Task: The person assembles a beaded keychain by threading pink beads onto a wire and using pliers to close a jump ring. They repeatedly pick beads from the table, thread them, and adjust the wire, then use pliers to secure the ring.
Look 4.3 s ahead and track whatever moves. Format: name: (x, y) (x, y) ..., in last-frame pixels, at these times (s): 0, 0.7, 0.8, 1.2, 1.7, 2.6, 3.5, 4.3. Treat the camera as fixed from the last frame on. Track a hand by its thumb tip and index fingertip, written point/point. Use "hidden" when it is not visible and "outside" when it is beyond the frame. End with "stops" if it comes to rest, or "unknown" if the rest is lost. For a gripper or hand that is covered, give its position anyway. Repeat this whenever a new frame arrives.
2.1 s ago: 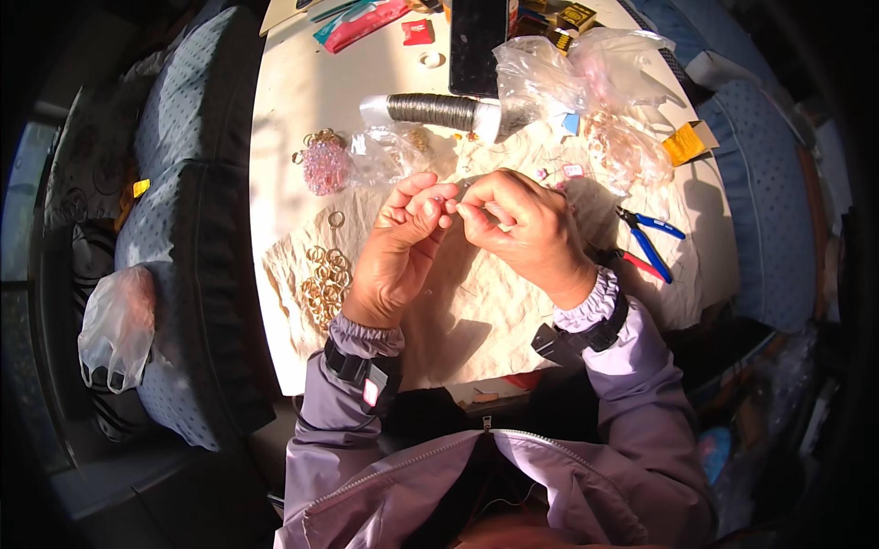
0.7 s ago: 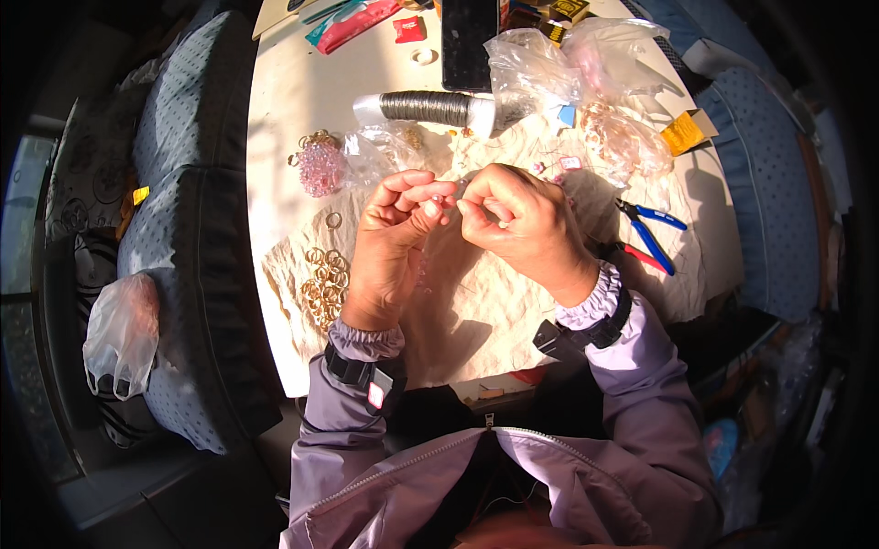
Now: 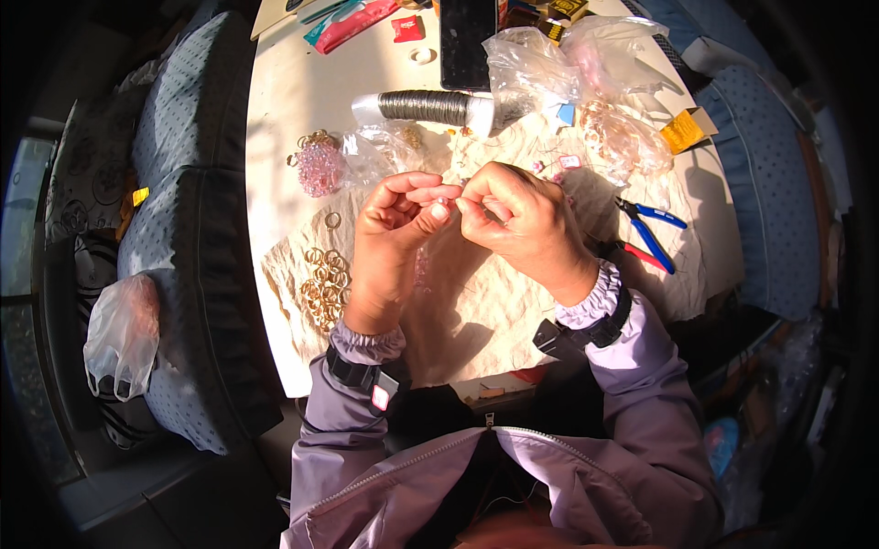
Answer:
thin beading wire: (456, 200) (456, 193) (456, 192) (455, 188) (448, 199) (457, 186) (470, 168) (475, 158)
left hand: (440, 206)/(431, 175) (450, 208)/(454, 183) (452, 210)/(460, 190) (417, 198)/(428, 188) (428, 201)/(434, 188) (447, 196)/(451, 178) (441, 208)/(442, 188) (420, 200)/(427, 178)
right hand: (468, 203)/(482, 199) (457, 199)/(460, 190) (456, 201)/(463, 192) (469, 198)/(473, 184) (454, 207)/(461, 199) (466, 191)/(471, 183) (481, 170)/(480, 164) (487, 161)/(483, 154)

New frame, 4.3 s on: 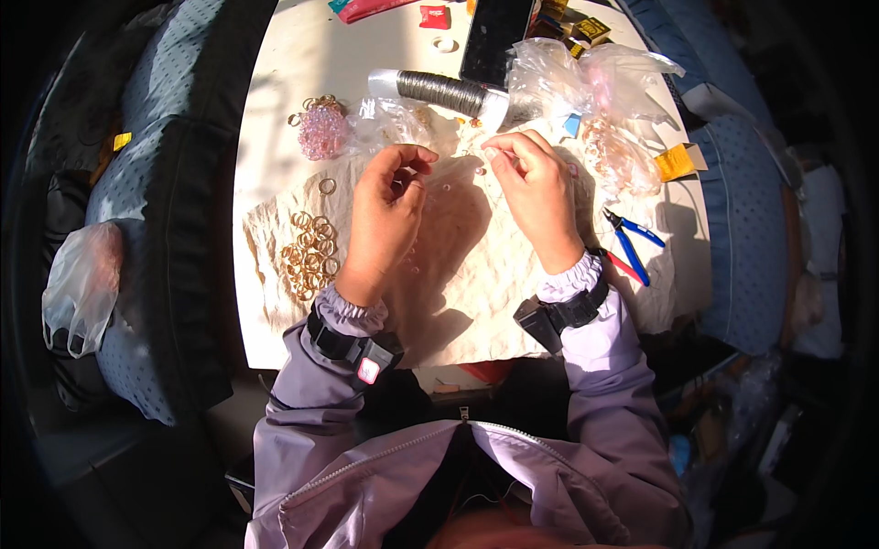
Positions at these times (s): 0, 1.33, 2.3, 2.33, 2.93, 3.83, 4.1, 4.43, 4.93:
small pink bead: hidden (441, 165) (445, 178) (447, 177) (449, 180) stops
thin beading wire: (479, 148) (458, 157) (455, 176) (456, 175) (459, 179) stops
left hand: (418, 179)/(429, 159) (440, 173)/(434, 155) (450, 186)/(444, 168) (450, 185)/(443, 168) (448, 190)/(440, 170) (451, 189)/(442, 176) (460, 192)/(449, 178) stops
right hand: (490, 153)/(488, 147) (478, 167)/(477, 156) (467, 183)/(467, 171) (469, 182)/(468, 170) (471, 185)/(471, 177) stops

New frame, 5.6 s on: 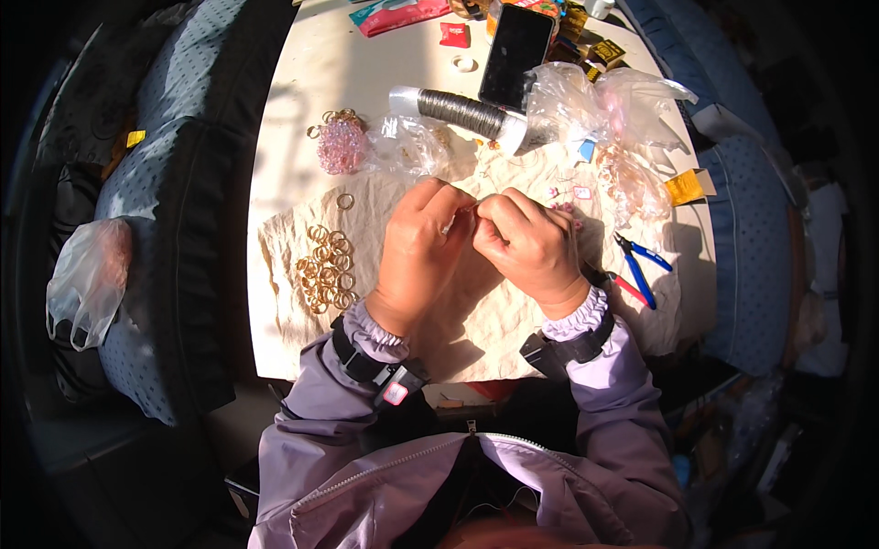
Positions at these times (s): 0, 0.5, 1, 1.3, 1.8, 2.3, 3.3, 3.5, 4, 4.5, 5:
small pink bead: hidden hidden (471, 195) (473, 201) (473, 199) (471, 199) (474, 196) (471, 195) (458, 192) (454, 218) (466, 307)
left hand: (464, 215)/(466, 207) (461, 216)/(465, 203) (473, 204)/(468, 186) (476, 208)/(474, 190) (474, 209)/(472, 190) (468, 204)/(470, 190) (476, 205)/(469, 187) (474, 204)/(464, 188) (457, 197)/(454, 183) (448, 223)/(454, 208) (464, 313)/(477, 291)
right hand: (485, 217)/(491, 215) (484, 218)/(491, 212) (484, 199)/(486, 194) (491, 198)/(485, 191) (487, 205)/(487, 206) (485, 203)/(482, 202) (491, 197)/(491, 201) (503, 195)/(505, 191) (612, 246)/(612, 204) (630, 280)/(633, 269) (634, 255)/(640, 237)

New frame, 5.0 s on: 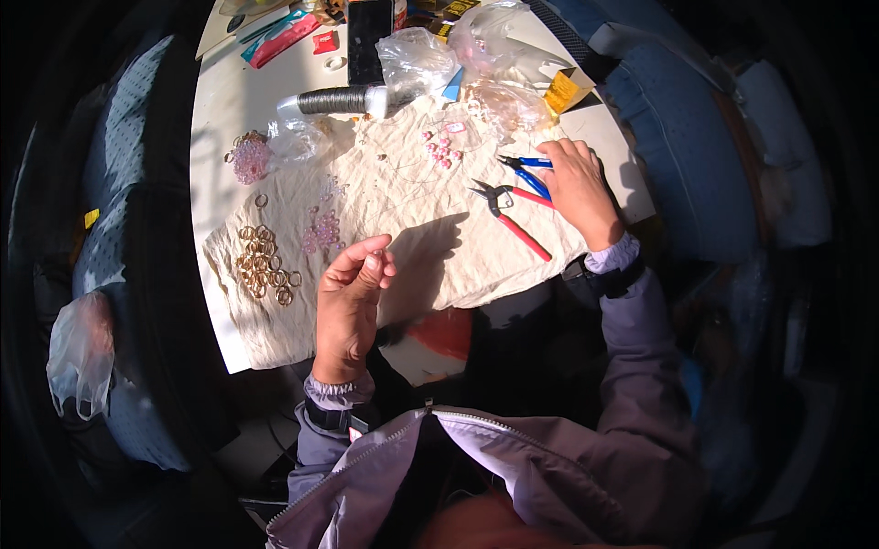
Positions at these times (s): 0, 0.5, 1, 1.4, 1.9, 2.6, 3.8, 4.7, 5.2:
blue-handled cutting pliers: (529, 170) (558, 162) (398, 294) (387, 320) (386, 331) (386, 339) (388, 343) (437, 358) (556, 166)
small pink bead: (376, 253) (380, 263) (355, 291) (353, 304) (353, 310) (360, 307) (365, 311) (353, 320) (378, 266)
left hand: (373, 257)/(384, 237) (372, 271)/(383, 249) (345, 301)/(355, 273) (342, 315)/(345, 286) (344, 323)/(344, 294) (355, 320)/(346, 297) (367, 322)/(351, 316) (356, 327)/(334, 317) (366, 271)/(362, 262)
right hand: (544, 170)/(542, 152) (551, 143)/(540, 135) (408, 308)/(420, 306) (399, 329)/(403, 314) (401, 334)/(400, 315) (407, 335)/(410, 321) (407, 331)/(423, 327) (483, 270)/(476, 244) (572, 145)/(578, 139)

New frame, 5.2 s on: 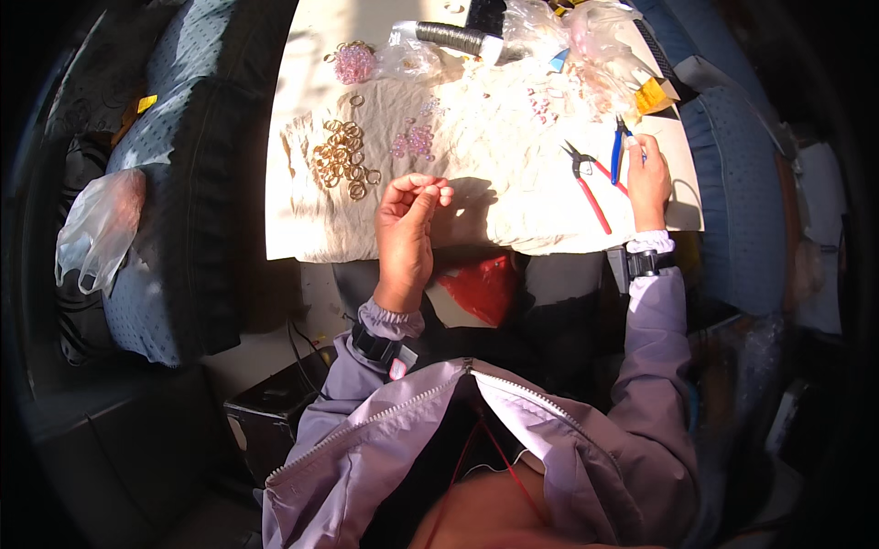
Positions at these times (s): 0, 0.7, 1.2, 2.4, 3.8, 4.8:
small pink bead: (437, 185) hidden hidden hidden (399, 91) (433, 81)
thin beading wire: hidden hidden hidden hidden (470, 134) (448, 76)
left hand: (423, 187)/(420, 178) (344, 212)/(350, 209) (356, 218)/(366, 225) (468, 109)/(470, 102) (390, 89)/(404, 85) (425, 82)/(434, 73)
right hand: (630, 142)/(635, 140) (641, 147)/(639, 140) (631, 149)/(634, 144) (609, 142)/(602, 131) (480, 135)/(484, 129) (459, 74)/(459, 67)

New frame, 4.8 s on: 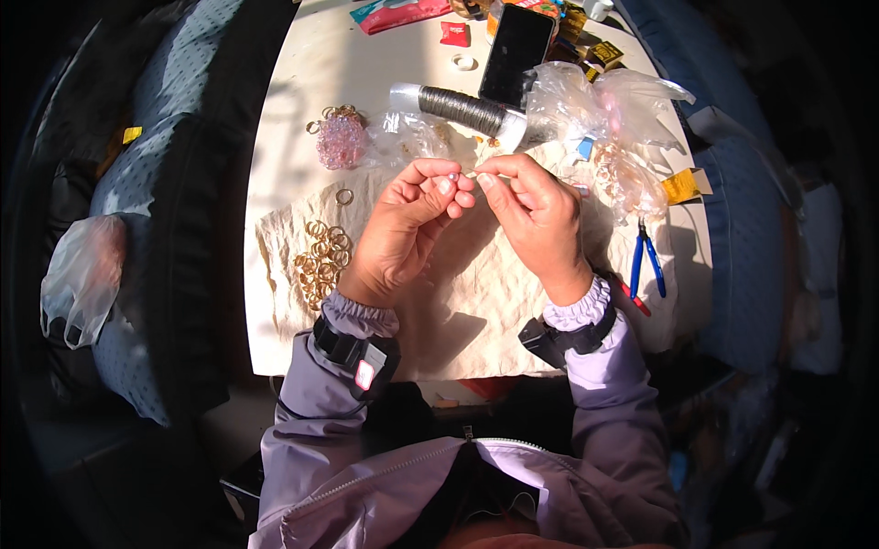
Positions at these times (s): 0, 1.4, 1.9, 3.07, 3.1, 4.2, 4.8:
small pink bead: (452, 177) (453, 182) (454, 184) (467, 188) (470, 186) hidden hidden
thin beading wire: (471, 174) (467, 183) (467, 185) (472, 186) (475, 183) (472, 206) (475, 213)
left hand: (442, 180)/(453, 166) (444, 184)/(456, 167) (445, 187)/(457, 168) (463, 196)/(458, 185) (461, 195)/(457, 185) (354, 196)/(374, 182) (364, 200)/(385, 189)
right hand: (485, 172)/(485, 163) (484, 194)/(485, 185) (485, 193)/(483, 185) (481, 191)/(473, 180) (486, 187)/(477, 175) (486, 207)/(486, 200) (484, 213)/(490, 208)

